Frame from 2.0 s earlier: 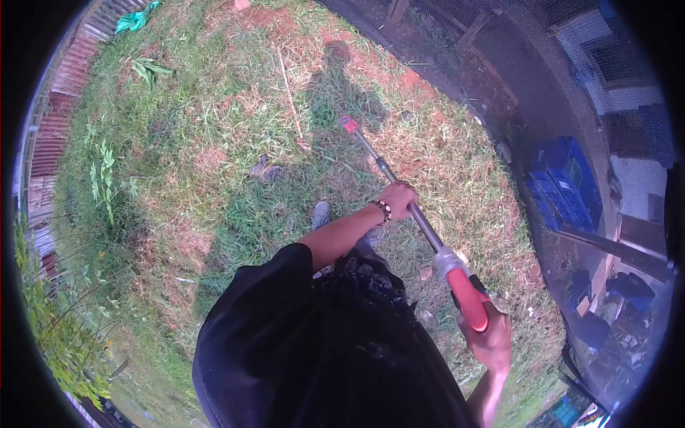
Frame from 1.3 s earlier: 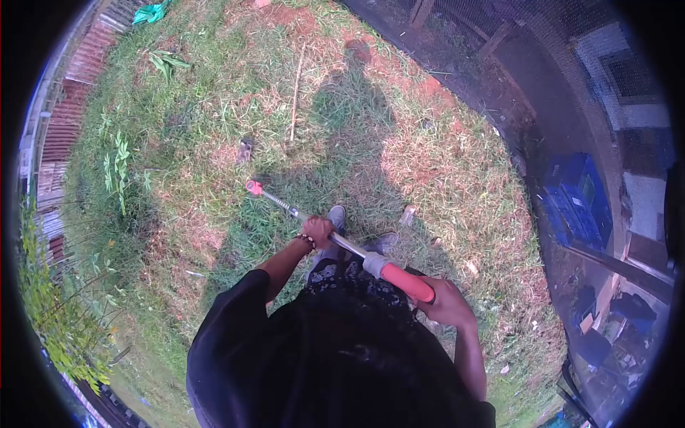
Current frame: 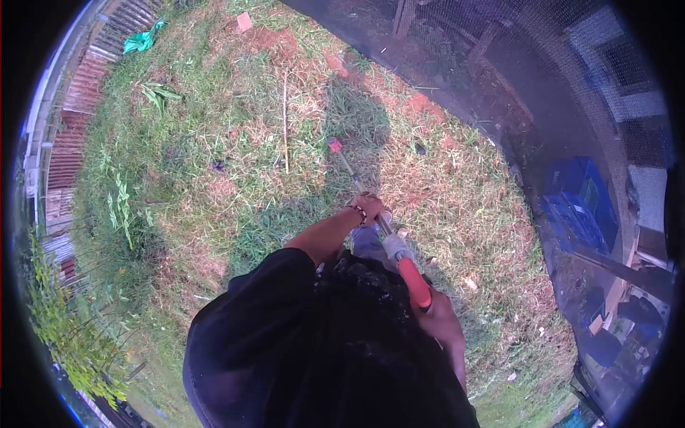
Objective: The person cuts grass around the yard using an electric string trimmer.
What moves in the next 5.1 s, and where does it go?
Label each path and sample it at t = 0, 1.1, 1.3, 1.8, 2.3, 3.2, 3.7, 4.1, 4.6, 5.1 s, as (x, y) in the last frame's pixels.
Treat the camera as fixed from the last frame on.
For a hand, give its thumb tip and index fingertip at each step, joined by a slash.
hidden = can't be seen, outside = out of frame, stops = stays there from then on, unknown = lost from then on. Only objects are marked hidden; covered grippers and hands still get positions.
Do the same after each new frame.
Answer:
red electric string trimmer: (386, 229) (389, 188) (370, 199) (365, 168) (358, 141) (338, 132) (310, 146) (279, 160) (309, 125) (302, 137)
left hand: (373, 221)/(375, 215) (373, 187)/(378, 178) (349, 205)/(352, 198) (359, 176)/(358, 169) (355, 150)/(358, 143) (339, 139)/(341, 134) (313, 156)/(314, 151) (285, 178)/(286, 174) (315, 133)/(319, 129) (307, 156)/(306, 151)
right hand: (416, 306)/(420, 293) (429, 255)/(430, 240) (436, 257)/(432, 249) (412, 225)/(411, 211) (371, 197)/(376, 188) (351, 184)/(356, 172) (345, 188)/(343, 183) (331, 173)/(327, 170) (318, 165)/(322, 147) (349, 139)/(347, 136)

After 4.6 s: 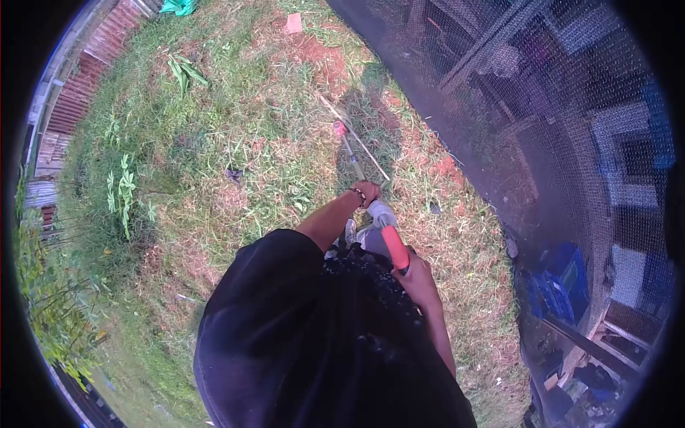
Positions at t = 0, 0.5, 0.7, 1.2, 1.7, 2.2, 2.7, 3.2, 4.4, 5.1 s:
red electric string trimmer: (376, 207) (364, 214) (367, 217) (408, 184) (395, 169) (356, 179) (378, 140) (353, 149) (331, 129) (329, 126)
left hand: (368, 201)/(372, 198) (353, 220)/(351, 213) (357, 227)/(352, 221) (391, 192)/(393, 184) (376, 177)/(383, 168) (348, 196)/(345, 190) (371, 155)/(372, 149) (351, 165)/(349, 159) (333, 147)/(331, 142) (333, 143)/(331, 138)
right hand: (395, 271)/(400, 253) (426, 255)/(423, 249) (437, 244)/(434, 237) (453, 235)/(453, 225) (438, 215)/(437, 207) (430, 187)/(422, 183) (424, 173)/(421, 169) (410, 164)/(405, 161) (384, 139)/(377, 133) (382, 133)/(378, 130)

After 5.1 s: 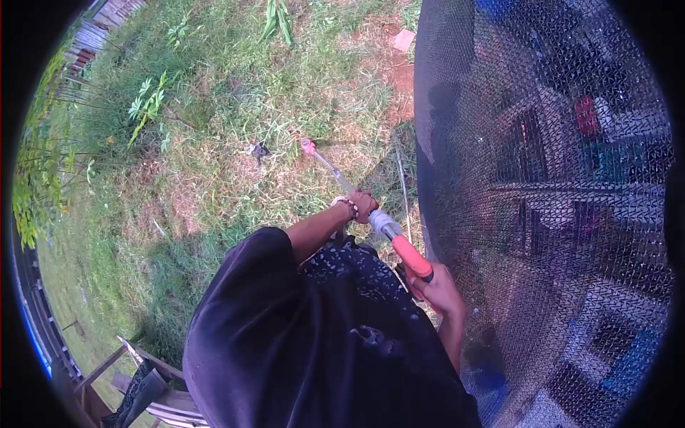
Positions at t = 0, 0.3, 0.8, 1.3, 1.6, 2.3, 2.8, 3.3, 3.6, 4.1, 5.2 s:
red electric string trimmer: (375, 216) (379, 192) (353, 213) (358, 185) (359, 161) (336, 202) (343, 147) (356, 167) (355, 196) (411, 202) (411, 213)
left hand: (367, 220)/(368, 213) (367, 195)/(377, 188) (345, 219)/(347, 212) (353, 192)/(354, 187) (351, 167)/(357, 161) (331, 215)/(330, 206) (343, 151)/(342, 146) (352, 173)/(350, 169) (351, 205)/(349, 199) (410, 209)/(411, 204) (403, 216)/(407, 210)
right hand: (413, 282)/(412, 274) (391, 263)/(395, 248) (404, 267)/(402, 263) (399, 240)/(399, 235) (372, 221)/(376, 199) (391, 234)/(390, 230) (357, 202)/(367, 194) (390, 219)/(389, 209) (402, 245)/(403, 237) (413, 274)/(418, 266) (409, 275)/(414, 263)

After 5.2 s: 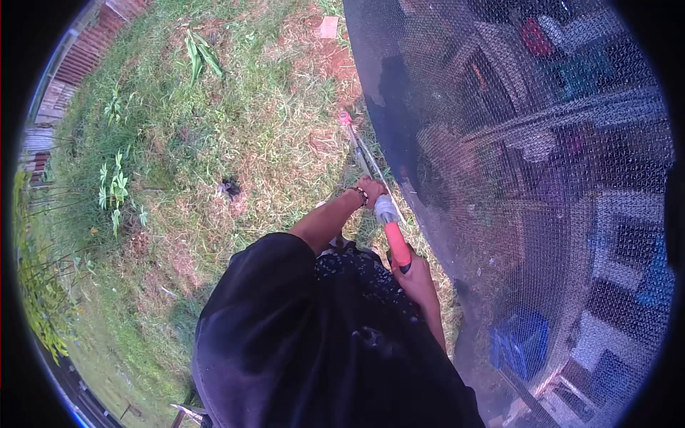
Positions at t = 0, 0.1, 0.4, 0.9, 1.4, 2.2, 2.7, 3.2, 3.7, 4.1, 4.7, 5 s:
red electric string trimmer: (382, 201) (373, 195) (357, 194) (366, 164) (354, 153) (386, 109) (383, 116) (353, 95) (293, 109) (305, 73) (274, 74) (262, 82)
left hand: (378, 205)/(380, 197) (368, 199)/(371, 193) (351, 200)/(350, 195) (365, 172)/(367, 167) (346, 162)/(347, 158) (384, 128)/(380, 124) (381, 133)/(375, 129) (360, 116)/(358, 112) (299, 136)/(297, 131) (316, 95)/(316, 93) (282, 96)/(283, 92) (270, 105)/(271, 102)
right hand: (397, 266)/(398, 253) (390, 260)/(392, 247) (398, 252)/(397, 244) (381, 222)/(383, 215) (387, 197)/(387, 189) (415, 137)/(418, 135) (447, 135)/(445, 130) (369, 121)/(369, 116) (342, 102)/(336, 99) (320, 76)/(321, 74) (288, 69)/(290, 66) (289, 63)/(290, 63)

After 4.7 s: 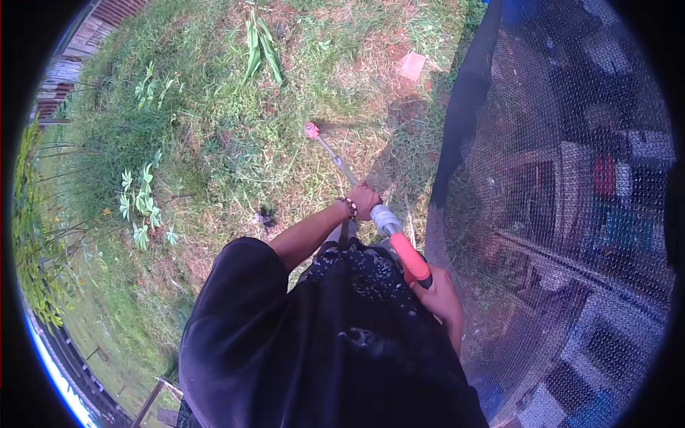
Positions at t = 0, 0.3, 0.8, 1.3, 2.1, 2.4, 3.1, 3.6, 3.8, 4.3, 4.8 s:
red electric string trimmer: (378, 213) (362, 220) (399, 169) (392, 188) (375, 130) (380, 135) (370, 308) (360, 353) (365, 352) (370, 402) (363, 406)
left hand: (371, 216)/(372, 209) (356, 224)/(356, 218) (397, 171)/(401, 166) (386, 193)/(387, 186) (379, 137)/(367, 123) (368, 181)/(363, 176) (360, 296)/(353, 288) (351, 325)/(343, 326) (361, 312)/(353, 311) (366, 369)/(363, 369) (361, 374)/(361, 374)
right hand: (413, 282)/(414, 270) (417, 278)/(416, 269) (404, 243)/(407, 237) (415, 257)/(417, 251) (385, 187)/(389, 183) (409, 193)/(409, 189) (443, 335)/(430, 326) (421, 380)/(413, 372) (425, 405)/(416, 399) outside outside

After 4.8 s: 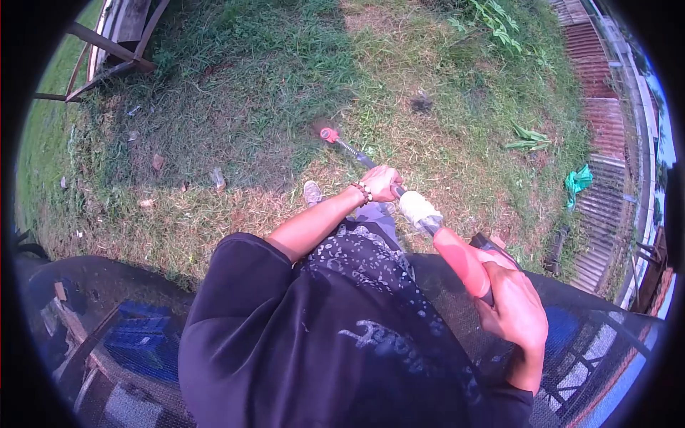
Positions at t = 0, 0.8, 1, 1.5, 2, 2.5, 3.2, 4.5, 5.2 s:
red electric string trimmer: (406, 198) (358, 174) (326, 169) (419, 156) (415, 89) (445, 79) (336, 25) (339, 3) outside
left hand: (397, 191)/(390, 189) (361, 170)/(354, 166) (332, 165)/(321, 162) (419, 173)/(420, 167) (405, 113)/(401, 109) (433, 109)/(425, 103) (337, 71)/(332, 68) (341, 47)/(338, 43) (339, 34)/(334, 31)
right hand: (484, 297)/(482, 271) (437, 294)/(443, 266) (415, 265)/(420, 242) (481, 249)/(490, 224) (525, 155)/(518, 125) (552, 131)/(545, 111) (433, 0)/outside outside outside

